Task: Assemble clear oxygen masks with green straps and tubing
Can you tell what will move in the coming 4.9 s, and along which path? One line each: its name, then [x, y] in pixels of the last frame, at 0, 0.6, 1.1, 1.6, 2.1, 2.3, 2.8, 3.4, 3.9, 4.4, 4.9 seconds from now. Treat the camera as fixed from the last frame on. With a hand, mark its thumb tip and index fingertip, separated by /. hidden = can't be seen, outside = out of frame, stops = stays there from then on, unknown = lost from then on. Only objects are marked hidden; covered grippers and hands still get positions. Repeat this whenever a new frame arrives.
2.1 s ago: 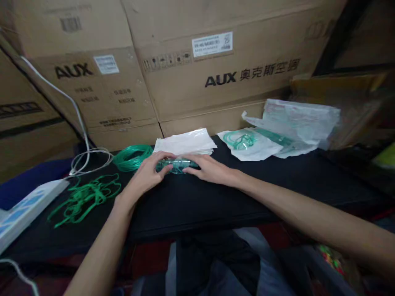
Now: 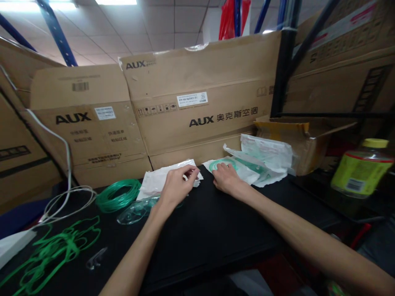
white and clear packaging pouch: [233, 169] [191, 156] [165, 151] [169, 149] [170, 149] [172, 149] [181, 152] [181, 153] [167, 150] [145, 157] [179, 173]
coiled green oxygen tubing: [220, 165] [185, 156] [157, 147] [163, 144] [166, 144] [170, 146] [178, 149] [182, 152] [179, 158] [204, 145] [213, 136]
clear oxygen mask with metal nose clip: hidden hidden [172, 153] [175, 158] [179, 159] [183, 161] [190, 166] [195, 169] [198, 172] [213, 159] [218, 152]
green elastic strap: hidden hidden [172, 152] [176, 158] [179, 159] [183, 160] [188, 165] [191, 166] [192, 171] [208, 156] [214, 148]
left hand: [199, 171]/[201, 174] [196, 152]/[207, 157] [163, 153]/[171, 153] [162, 155]/[175, 155] [164, 155]/[174, 154] [163, 156]/[176, 152] [173, 157]/[184, 157] [175, 157]/[182, 163] [154, 159]/[164, 161] [152, 164]/[156, 161] [172, 161]/[174, 179]
right hand: [214, 178]/[214, 176] [200, 161]/[194, 161] [198, 158]/[196, 165] [201, 163]/[201, 159] [196, 162]/[199, 157] [196, 157]/[196, 160] [194, 161]/[193, 160] [192, 163]/[194, 160] [194, 164]/[195, 163] [210, 151]/[214, 149] [216, 143]/[222, 142]

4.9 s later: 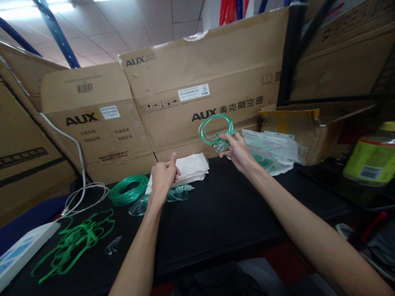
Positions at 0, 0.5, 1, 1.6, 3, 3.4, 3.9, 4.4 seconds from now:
white and clear packaging pouch: [184, 167] [177, 171] stops
coiled green oxygen tubing: [215, 129] [214, 131] [211, 134] [199, 140] [226, 222] [226, 222] [226, 225] [226, 226]
clear oxygen mask with metal nose clip: [222, 146] [220, 146] [218, 149] [214, 152] [237, 192] [238, 196] stops
green elastic strap: [217, 141] [216, 142] [214, 146] [209, 149] [239, 192] [242, 200] [242, 201] [241, 204]
left hand: [176, 156]/[179, 174] [203, 168]/[196, 166] [201, 166]/[192, 163] [168, 162]/[166, 159] [223, 193]/[224, 192] [224, 193]/[225, 193] [224, 193]/[226, 194] [221, 193]/[228, 198]
right hand: [219, 136]/[225, 135] [218, 137]/[225, 136] [215, 140]/[220, 138] [211, 144]/[211, 143] [227, 176]/[228, 189] [228, 189]/[234, 196] [226, 191]/[232, 197] [227, 193]/[231, 198]

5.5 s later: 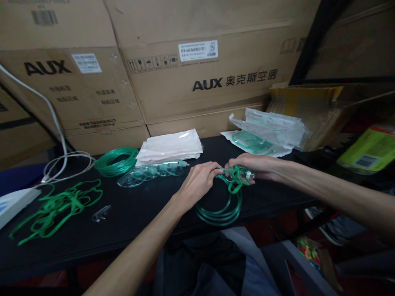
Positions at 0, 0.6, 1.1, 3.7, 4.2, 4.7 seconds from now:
coiled green oxygen tubing: [218, 200] [217, 198] [220, 208] [115, 158] stops
clear oxygen mask with metal nose clip: [241, 174] [280, 186] [297, 244] [248, 165] [247, 167] [245, 167]
green elastic strap: [236, 178] [271, 188] [291, 246] [241, 163] [239, 167] [238, 166]
left hand: [219, 171]/[224, 174] [216, 174]/[221, 167] [220, 183]/[235, 178] [100, 150]/[94, 157] unknown
right hand: [225, 168]/[233, 176] [255, 167]/[258, 175] [240, 211]/[256, 232] [231, 145]/[230, 156] [228, 147]/[227, 159] [228, 147]/[227, 160]

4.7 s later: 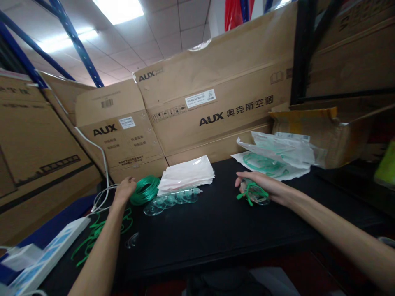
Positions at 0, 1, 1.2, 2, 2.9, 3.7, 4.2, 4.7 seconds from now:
clear oxygen mask with metal nose clip: [256, 192] [226, 206] [227, 204] [225, 214] [232, 222] [232, 221] [233, 223] [236, 212]
green elastic strap: [249, 192] [225, 206] [223, 200] [223, 212] [226, 218] [229, 221] [226, 222] [221, 217]
left hand: [135, 176]/[134, 176] [221, 201]/[222, 201] [217, 198]/[218, 197] [220, 221]/[224, 212] [221, 223]/[221, 229] [227, 227]/[227, 225] [221, 224]/[220, 231] [219, 216]/[219, 213]
right hand: [236, 174]/[237, 186] [224, 201]/[217, 190] [226, 196]/[221, 188] [227, 213]/[220, 191] [230, 225]/[226, 215] [230, 229]/[223, 220] [233, 226]/[229, 217] [236, 219]/[230, 208]

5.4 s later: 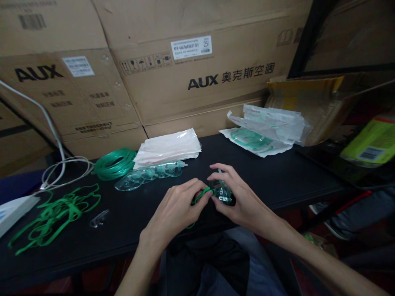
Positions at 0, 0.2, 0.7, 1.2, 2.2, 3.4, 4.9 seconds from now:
clear oxygen mask with metal nose clip: [222, 190] [222, 192] [222, 191] [225, 188] [228, 185] [228, 183] [200, 179]
green elastic strap: [203, 194] [203, 196] [204, 200] [206, 196] [211, 205] [50, 211] [37, 231]
left hand: [209, 194]/[207, 198] [208, 195]/[206, 202] [208, 200]/[201, 211] [210, 196]/[199, 205] [204, 210]/[203, 217] [50, 202]/[52, 206] [189, 175]/[194, 181]
right hand: [217, 196]/[208, 182] [216, 196]/[206, 186] [216, 194]/[207, 187] [218, 192]/[211, 185] [223, 184]/[215, 177] [219, 183]/[217, 175] unknown

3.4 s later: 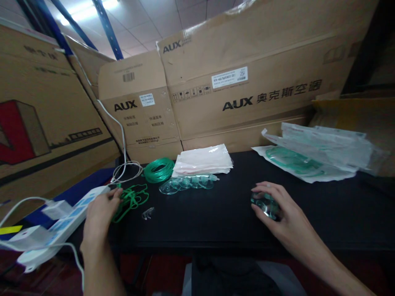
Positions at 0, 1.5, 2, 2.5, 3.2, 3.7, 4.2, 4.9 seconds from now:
clear oxygen mask with metal nose clip: [265, 204] [236, 194] [236, 196] [235, 196] [226, 201] [236, 194] [235, 198] [234, 196]
green elastic strap: [123, 198] [116, 210] stops
left hand: [123, 192]/[122, 195] [225, 189]/[229, 195] [224, 190]/[229, 197] [225, 190]/[231, 196] [223, 194]/[225, 203] [234, 204]/[228, 186] [232, 203]/[231, 191] [225, 197]/[228, 194]

